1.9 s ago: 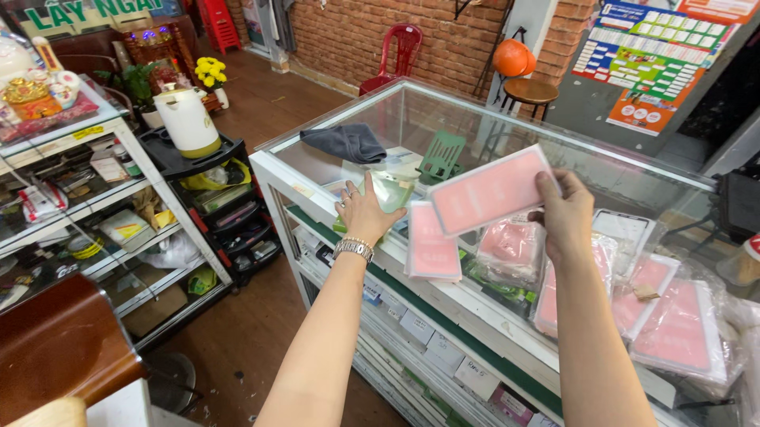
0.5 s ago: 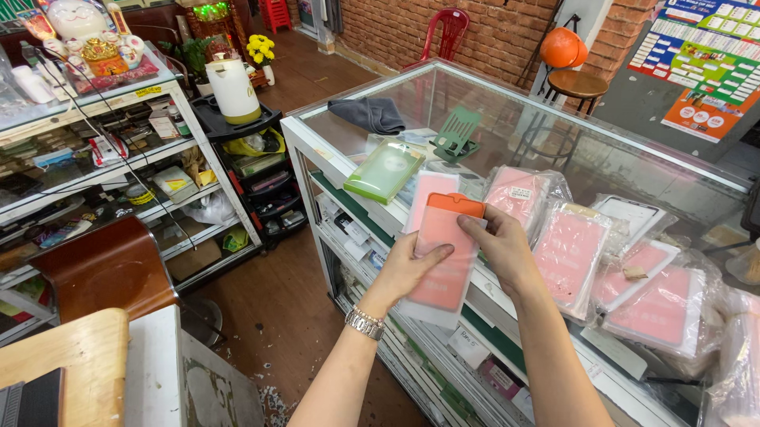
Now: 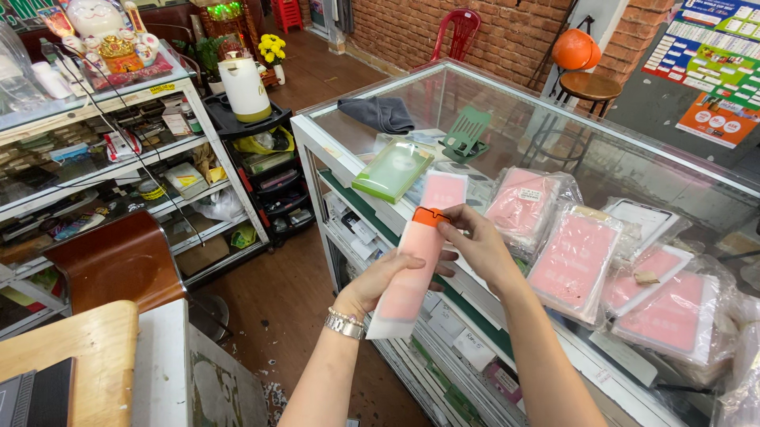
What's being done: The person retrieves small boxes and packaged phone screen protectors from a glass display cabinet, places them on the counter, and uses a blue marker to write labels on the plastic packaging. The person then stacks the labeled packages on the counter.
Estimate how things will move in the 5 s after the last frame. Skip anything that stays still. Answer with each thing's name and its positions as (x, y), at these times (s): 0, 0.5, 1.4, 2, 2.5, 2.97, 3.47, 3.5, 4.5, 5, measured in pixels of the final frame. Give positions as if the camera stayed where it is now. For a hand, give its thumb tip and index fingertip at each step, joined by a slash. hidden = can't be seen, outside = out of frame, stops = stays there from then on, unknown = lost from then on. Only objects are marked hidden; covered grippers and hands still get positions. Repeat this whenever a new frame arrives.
orange glass screen protector: (414, 263) (425, 207) (396, 188) (407, 153) (414, 158) (409, 161) (416, 176) (415, 176) (440, 208) (450, 218)
orange glass screen protector: hidden hidden (480, 206) (433, 207) (425, 222) (419, 235) (427, 248) (425, 249) (409, 265) (412, 272)
white translucent sleeve: (406, 281) (391, 282) (391, 248) (394, 263) (397, 285) (412, 303) (400, 302) (399, 302) (376, 300) (373, 305)
white translucent sleeve: hidden hidden (480, 205) (433, 204) (425, 220) (418, 232) (427, 245) (425, 247) (409, 265) (412, 272)
left hand: (421, 259)/(444, 247) (400, 228)/(428, 233) (394, 207)/(398, 177) (412, 190)/(420, 190) (415, 205)/(422, 208) (415, 202)/(418, 200) (432, 224)/(434, 224) (432, 226)/(434, 225) (433, 258)/(428, 248) (436, 270)/(422, 262)
right hand: (445, 225)/(443, 216) (458, 171)/(455, 171) (489, 190)/(505, 181) (455, 186)/(458, 181) (441, 235)/(440, 234) (432, 252)/(432, 244) (422, 267)/(427, 248) (421, 268)/(425, 250) (445, 243)/(451, 234) (450, 254)/(456, 250)

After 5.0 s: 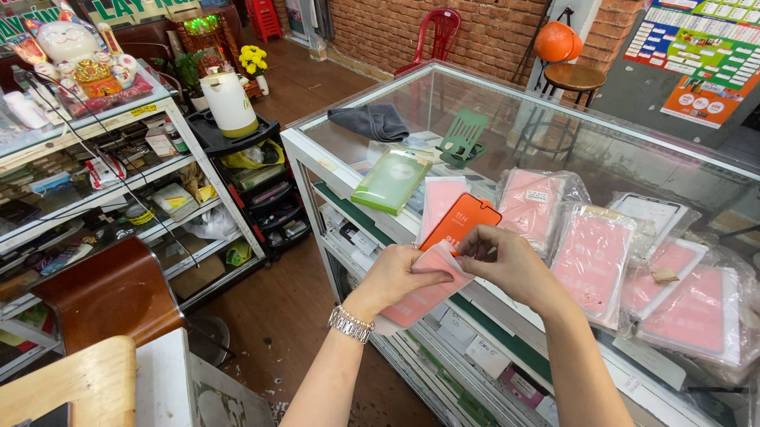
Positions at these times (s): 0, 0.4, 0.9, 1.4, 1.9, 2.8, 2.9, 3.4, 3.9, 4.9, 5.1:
orange glass screen protector: (457, 225) (465, 234) (463, 238) (465, 238) (447, 241) (498, 224) (480, 238) (448, 275) (476, 283) stops
orange glass screen protector: (423, 286) (428, 293) (425, 297) (425, 299) (539, 216) (539, 249) (523, 258) (482, 281) (481, 288) stops
white translucent sleeve: (385, 325) (388, 336) (384, 342) (384, 340) (382, 334) (380, 364) (390, 347) (407, 340) (409, 366) (405, 363) (404, 362)
white translucent sleeve: (423, 286) (428, 293) (425, 297) (425, 299) (414, 298) (405, 301) (410, 280) (427, 303) (431, 318) (425, 312) (427, 312)
left hand: (448, 282)/(431, 274) (453, 290)/(444, 279) (450, 295)/(445, 280) (454, 295)/(441, 281) (435, 287)/(431, 280) (411, 283)/(416, 261) (403, 267)/(406, 246) (440, 261)/(452, 261) (449, 272)/(462, 271) (447, 269)/(458, 268) (454, 275)/(463, 266)
right hand: (461, 264)/(466, 258) (466, 271)/(468, 272) (463, 275)/(468, 277) (465, 277)/(466, 276) (592, 199)/(587, 198) (579, 200)/(578, 200) (554, 206)/(551, 206) (491, 225)/(493, 225) (485, 230)/(498, 229) (478, 231)/(497, 231) (486, 233)/(506, 231)

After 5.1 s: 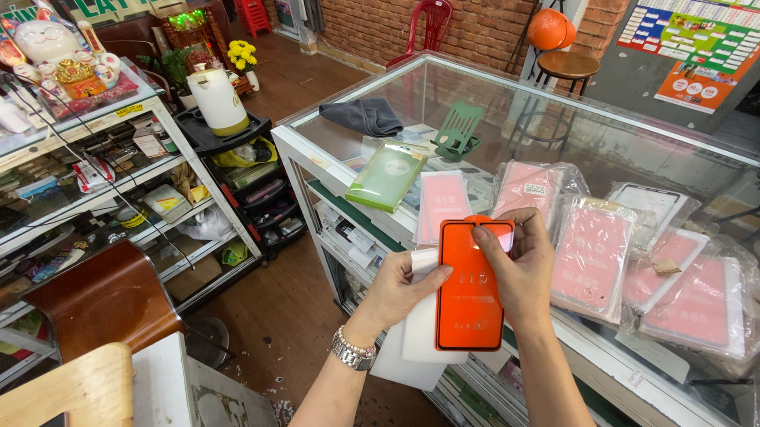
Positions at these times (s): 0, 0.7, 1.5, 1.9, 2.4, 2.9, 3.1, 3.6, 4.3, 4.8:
orange glass screen protector: (469, 282) (466, 281) (425, 266) (434, 258) (429, 257) (426, 257) (437, 261) (440, 258) (441, 253) (426, 246)
orange glass screen protector: (471, 286) (468, 286) (468, 263) (497, 254) (492, 254) (472, 258) (449, 261) (443, 260) (443, 259) (478, 242)
white translucent sleeve: (399, 362) (396, 361) (393, 357) (387, 356) (381, 357) (386, 352) (397, 353) (403, 355) (412, 346) (414, 343)
white translucent sleeve: (420, 311) (418, 310) (404, 300) (397, 298) (391, 295) (397, 292) (409, 294) (408, 294) (409, 290) (399, 285)
left hand: (447, 273)/(456, 263) (444, 272)/(453, 264) (415, 253)/(424, 249) (408, 247)/(418, 244) (404, 244)/(414, 242) (410, 245)/(421, 243) (419, 249)/(431, 244) (419, 249)/(431, 246) (419, 243)/(431, 242) (407, 230)/(417, 230)
right hand: (478, 230)/(498, 227) (473, 232)/(495, 224) (481, 240)/(486, 220) (510, 229)/(520, 212) (505, 228)/(511, 210) (484, 234)/(493, 215) (459, 238)/(470, 219) (453, 237)/(464, 217) (453, 239)/(468, 219) (494, 223)/(506, 201)

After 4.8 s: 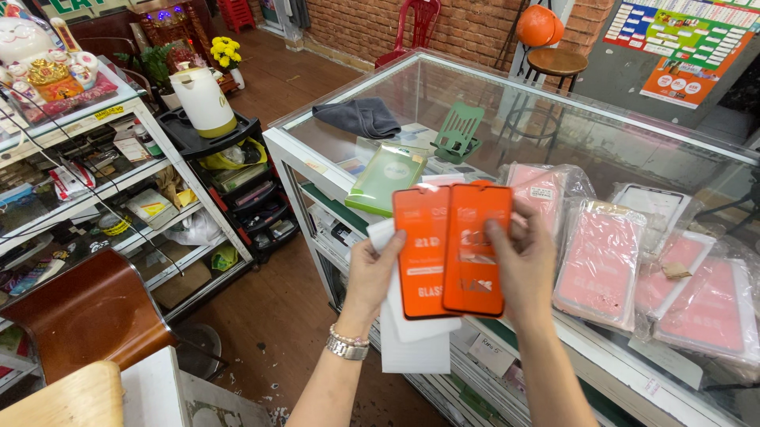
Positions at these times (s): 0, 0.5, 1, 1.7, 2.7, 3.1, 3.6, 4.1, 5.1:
orange glass screen protector: (423, 251) (403, 245) (401, 238) (406, 243) (497, 215) (515, 250) (553, 271) (608, 284) (536, 268)
orange glass screen protector: (477, 249) (504, 208) (439, 261) (470, 211) stops
white translucent sleeve: (412, 352) (395, 335) (406, 331) (409, 328) (413, 380) (409, 411) (434, 423) (472, 426) (427, 407)
white translucent sleeve: (395, 292) (384, 288) (388, 291) (395, 288) (441, 321) (439, 353) (461, 357) (500, 362) (453, 343)
left hand: (403, 236)/(413, 235) (378, 227)/(389, 228) (387, 222)/(398, 223) (384, 222)/(395, 222) (455, 277)/(451, 275) (458, 292)/(460, 309) (483, 302)/(486, 314) (525, 304)/(529, 309) (478, 290)/(481, 292)
right hand: (492, 227)/(503, 205) (518, 183)/(527, 169) (439, 238)/(435, 229) (424, 213)/(431, 198) (540, 222)/(560, 204) (555, 248)/(571, 218) (597, 272)/(620, 242) (658, 285)/(681, 253) (569, 261)/(587, 229)

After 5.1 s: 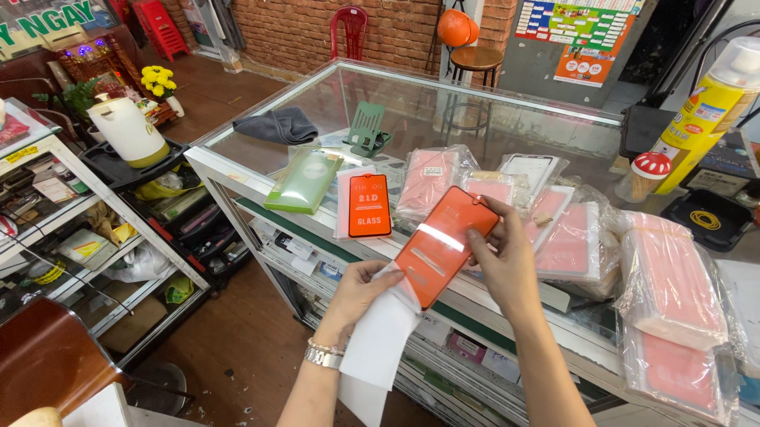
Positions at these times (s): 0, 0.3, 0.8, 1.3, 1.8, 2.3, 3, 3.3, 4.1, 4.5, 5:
orange glass screen protector: (444, 246) (380, 230) (353, 187) (333, 196) (330, 217) (348, 221) (401, 229) (428, 227) (457, 223) (405, 263) (444, 152)
white translucent sleeve: (362, 393) (334, 385) (313, 372) (293, 328) (285, 355) (300, 382) (351, 371) (357, 379) (367, 375) (369, 352) (375, 310)
white translucent sleeve: (382, 329) (339, 316) (323, 301) (339, 312) (322, 331) (331, 330) (396, 333) (404, 342) (410, 344) (406, 338) (419, 210)
left hand: (400, 274)/(405, 276) (345, 264)/(350, 262) (332, 269)/(335, 260) (301, 251)/(310, 250) (332, 272)/(339, 272) (346, 278)/(352, 275) (397, 280)/(403, 271) (411, 291)/(416, 284) (418, 291)/(419, 284) (379, 255)/(387, 251) (380, 251)/(379, 241)
right hand: (469, 234)/(482, 203) (395, 246)/(397, 222) (355, 227)/(350, 219) (349, 230)/(348, 231) (343, 234)/(337, 230) (358, 229)/(359, 219) (409, 244)/(413, 236) (434, 242)/(440, 232) (456, 244)/(464, 227) (421, 269)/(416, 259) (445, 162)/(446, 150)

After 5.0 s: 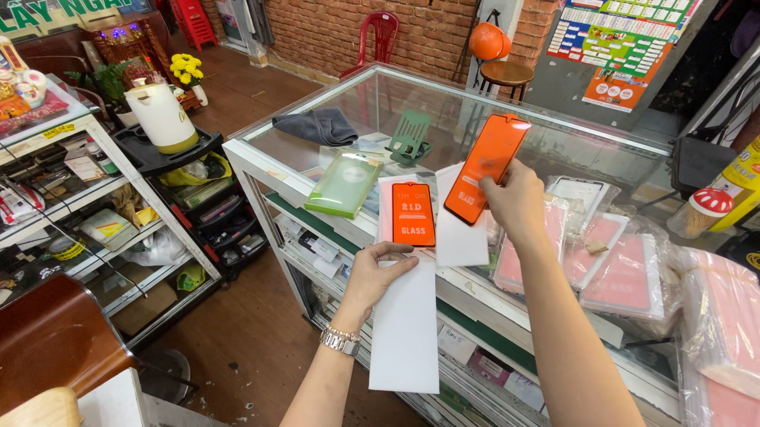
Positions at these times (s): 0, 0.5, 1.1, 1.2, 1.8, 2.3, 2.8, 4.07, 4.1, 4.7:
orange glass screen protector: (487, 168) (467, 152) (441, 202) (460, 176) (444, 175) (416, 188) (402, 194) (375, 236) (370, 246) (392, 251)
white translucent sleeve: (405, 323) (425, 309) (427, 286) (413, 283) (381, 267) (382, 281) (383, 292) (363, 286) (362, 286) (392, 253)
white translucent sleeve: (458, 225) (453, 202) (376, 184) (360, 181) stops
left hand: (414, 263)/(412, 252) (445, 245)/(438, 221) (406, 221)/(414, 224) (409, 229)/(413, 230) (401, 241)/(394, 239) (389, 237)/(389, 233) (375, 232)/(376, 225) (350, 238)/(359, 241) (348, 237)/(357, 239) (344, 210)/(348, 230)
right hand: (487, 179)/(489, 166) (466, 158)/(476, 148) (452, 210)/(450, 197) (462, 192)/(462, 178) (445, 193)/(446, 180) (422, 207)/(421, 193) (411, 210)/(409, 195) (388, 205)/(391, 178) (384, 212)/(384, 186) (399, 204)/(401, 205)

